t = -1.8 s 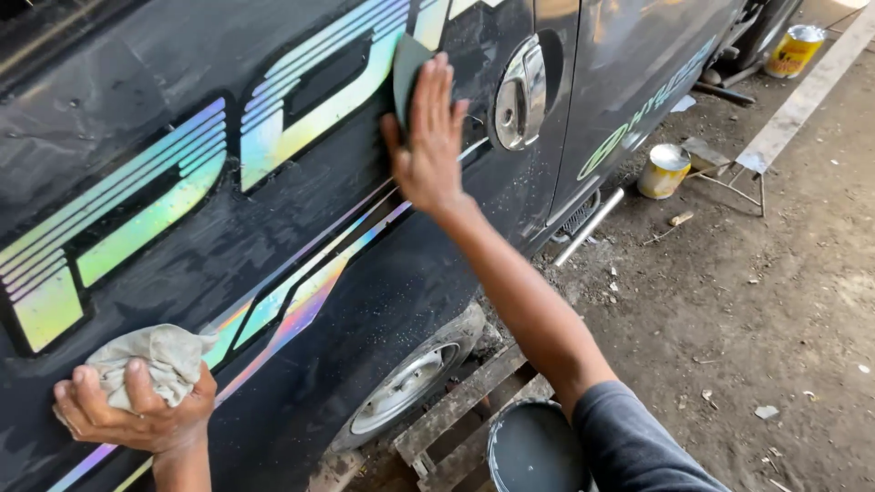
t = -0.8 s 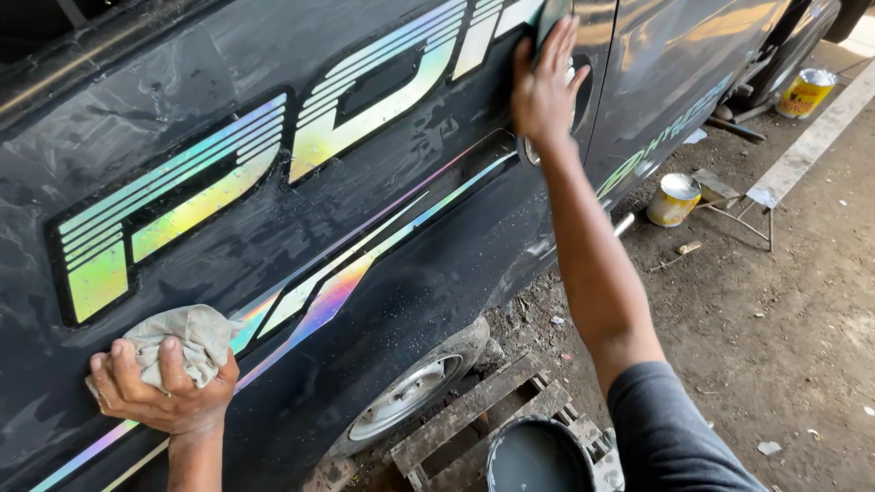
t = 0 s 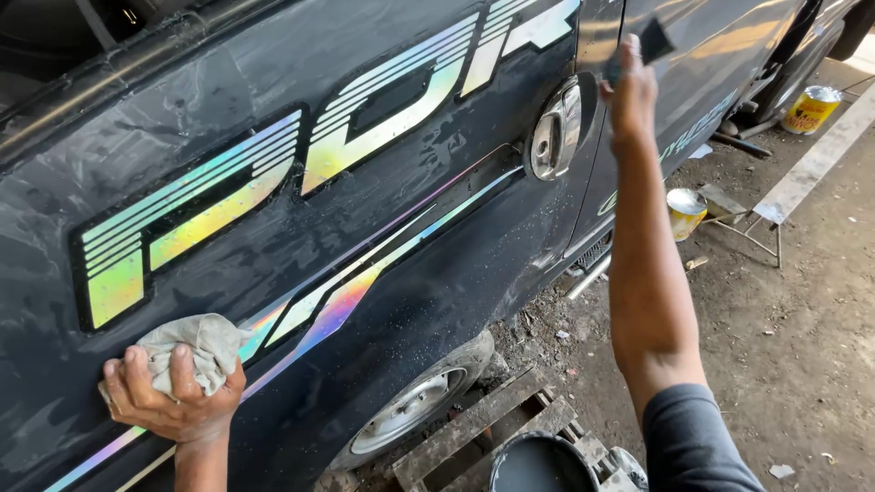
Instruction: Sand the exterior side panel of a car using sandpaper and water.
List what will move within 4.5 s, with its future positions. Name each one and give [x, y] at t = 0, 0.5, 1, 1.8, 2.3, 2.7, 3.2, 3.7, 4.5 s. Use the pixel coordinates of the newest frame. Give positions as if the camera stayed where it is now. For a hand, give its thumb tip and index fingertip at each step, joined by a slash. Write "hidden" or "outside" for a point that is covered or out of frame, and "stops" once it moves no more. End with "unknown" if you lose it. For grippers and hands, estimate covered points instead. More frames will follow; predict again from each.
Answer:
dark gray sandpaper sheet: [640, 49] [554, 68] [576, 81] [514, 99] [563, 48] [571, 189] [537, 478] [525, 465] [519, 103]
crumpled off-white rag: [191, 353] [195, 356] [203, 369] [192, 351] [197, 355] [191, 358] hidden hidden [197, 346]
left hand: [228, 344]/[183, 345] [225, 350]/[185, 348] [235, 359]/[195, 362] [223, 351]/[184, 350] [228, 350]/[192, 351] [221, 354]/[184, 353] unknown
right hand: [625, 46]/[605, 71] [517, 86]/[558, 52] [559, 82]/[565, 74] [515, 121]/[541, 78] [546, 76]/[580, 58] [584, 202]/[565, 190] [531, 487]/[530, 470] [529, 470]/[521, 457] [523, 124]/[546, 73]

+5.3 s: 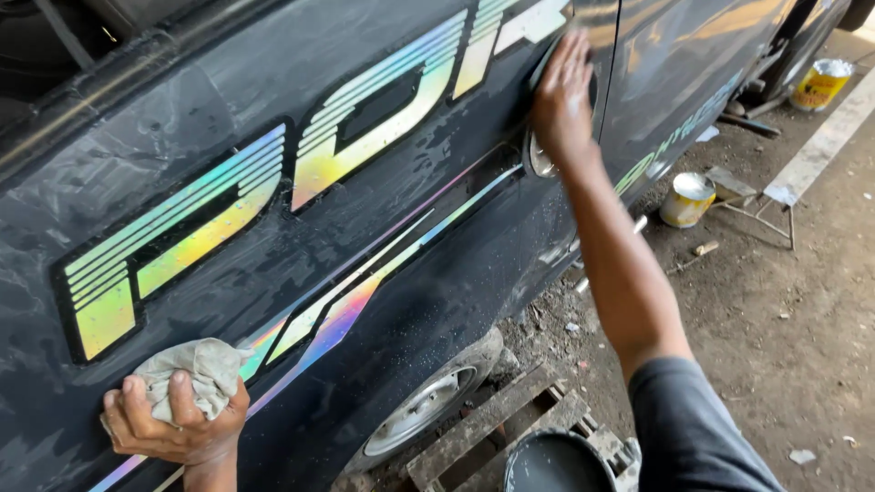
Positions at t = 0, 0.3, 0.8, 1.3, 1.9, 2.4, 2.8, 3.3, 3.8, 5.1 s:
dark gray sandpaper sheet: [547, 66] [536, 92] [627, 187] [474, 129] [557, 129] [574, 70] [548, 62] [521, 91] [567, 51] [522, 112]
crumpled off-white rag: [191, 377] [197, 378] [194, 369] [202, 375] [203, 377] [209, 375] [211, 375] [208, 380] [212, 372] [207, 380]
left hand: [223, 368]/[185, 375] [230, 365]/[187, 371] [224, 366]/[186, 369] [233, 364]/[193, 368] [230, 363]/[193, 372] [234, 371]/[203, 372] stops
right hand: [560, 104]/[566, 44] [541, 111]/[557, 58] [629, 187]/[646, 178] [473, 151]/[480, 119] [574, 123]/[571, 119] [545, 121]/[574, 85] [515, 92]/[552, 66] [496, 99]/[537, 72] [536, 78]/[575, 56] [512, 115]/[549, 83]

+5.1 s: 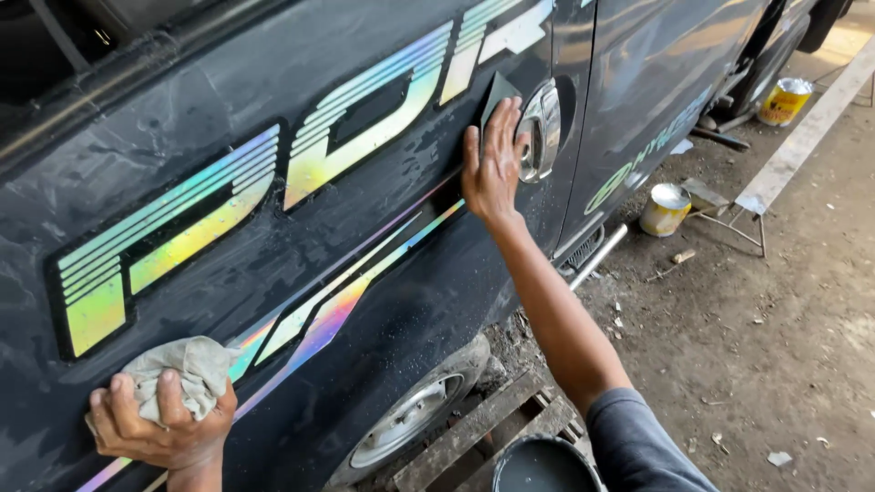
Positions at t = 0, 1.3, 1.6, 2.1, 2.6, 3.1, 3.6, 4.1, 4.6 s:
dark gray sandpaper sheet: [499, 104] [537, 58] [530, 56] [508, 87] [550, 49] [506, 93] [536, 64] [523, 83] [569, 64]
right hand: [488, 107]/[524, 76] [514, 62]/[552, 38] [504, 76]/[545, 50] [504, 86]/[540, 61] [536, 79]/[561, 66] [487, 112]/[522, 78] [508, 92]/[542, 59] [498, 106]/[534, 74] [561, 83]/[559, 93]

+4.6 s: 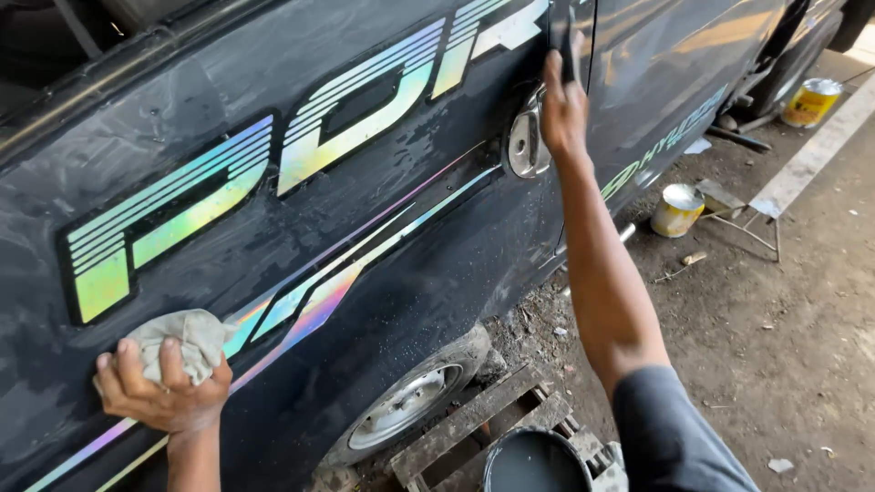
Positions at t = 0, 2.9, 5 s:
dark gray sandpaper sheet: [566, 48] [536, 472] [542, 468]
crumpled off-white rag: [178, 347] hidden [496, 468]
left hand: [211, 341]/[171, 342] [540, 451]/[514, 453] [490, 452]/[492, 460]
right hand: [557, 67]/[557, 78] [529, 465]/[532, 466] [543, 473]/[527, 463]

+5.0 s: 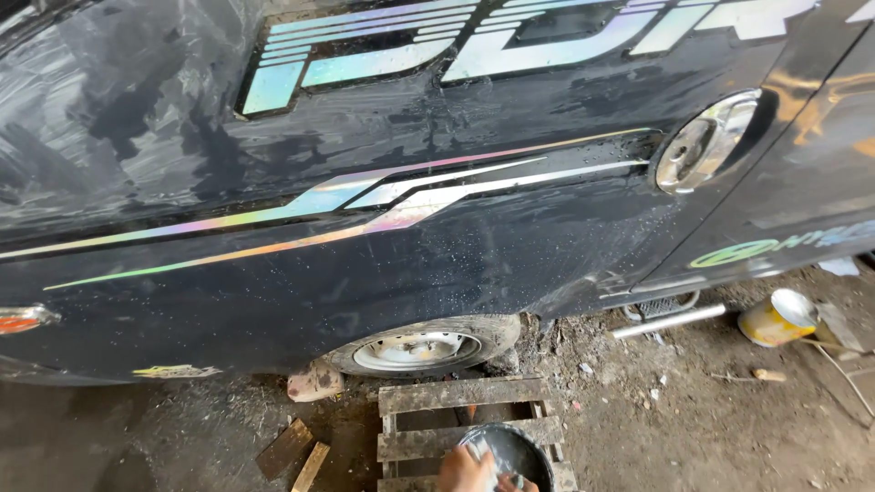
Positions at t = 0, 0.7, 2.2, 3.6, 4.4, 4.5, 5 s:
dark gray sandpaper sheet: [514, 482] [472, 117] [507, 115] [567, 111] [453, 120] [385, 141] [512, 118]
crumpled off-white rag: [476, 451] [296, 70] [279, 72] [276, 77] [275, 80] [279, 87] [274, 80]
left hand: [479, 433]/[474, 442] [311, 86]/[287, 81] [306, 90]/[268, 61] [285, 90]/[266, 79] [282, 85]/[260, 77] stops
right hand: [513, 487]/[501, 469] [469, 152]/[472, 102] [553, 148]/[520, 81] [511, 127]/[549, 93] [432, 146]/[449, 103] [384, 144]/[403, 99] [512, 145]/[519, 86]

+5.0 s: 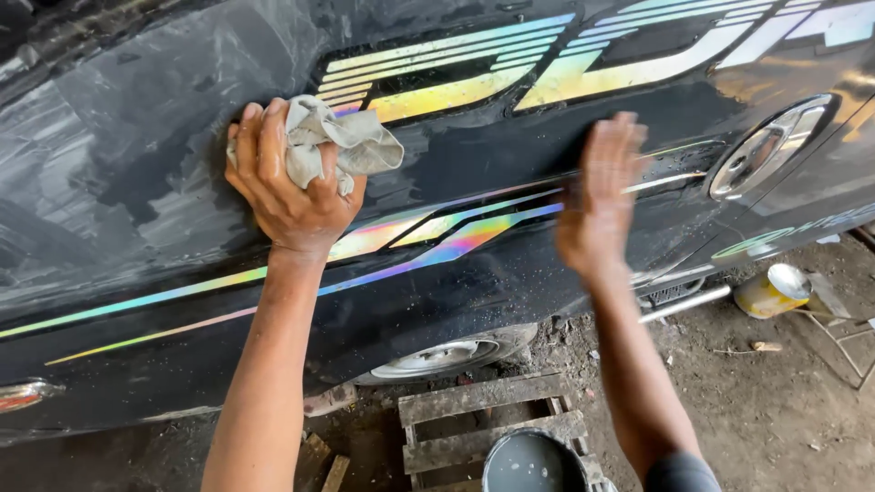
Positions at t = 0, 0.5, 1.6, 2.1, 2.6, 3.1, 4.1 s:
dark gray sandpaper sheet: [595, 157] [489, 169] hidden [616, 140] [754, 107] [621, 146] hidden
crumpled off-white rag: [338, 141] [333, 142] [324, 147] [326, 150] [313, 152] stops
left hand: [345, 144]/[325, 142] [346, 146]/[320, 141] [353, 149]/[324, 145] [347, 153]/[329, 130] [329, 159]/[319, 138] [336, 159]/[323, 141] [336, 160]/[323, 137]
right hand: [587, 182]/[614, 127] [482, 185]/[482, 135] [609, 145]/[659, 112] [594, 157]/[644, 122] [701, 116]/[762, 93] [600, 156]/[656, 123] [667, 125]/[735, 96]

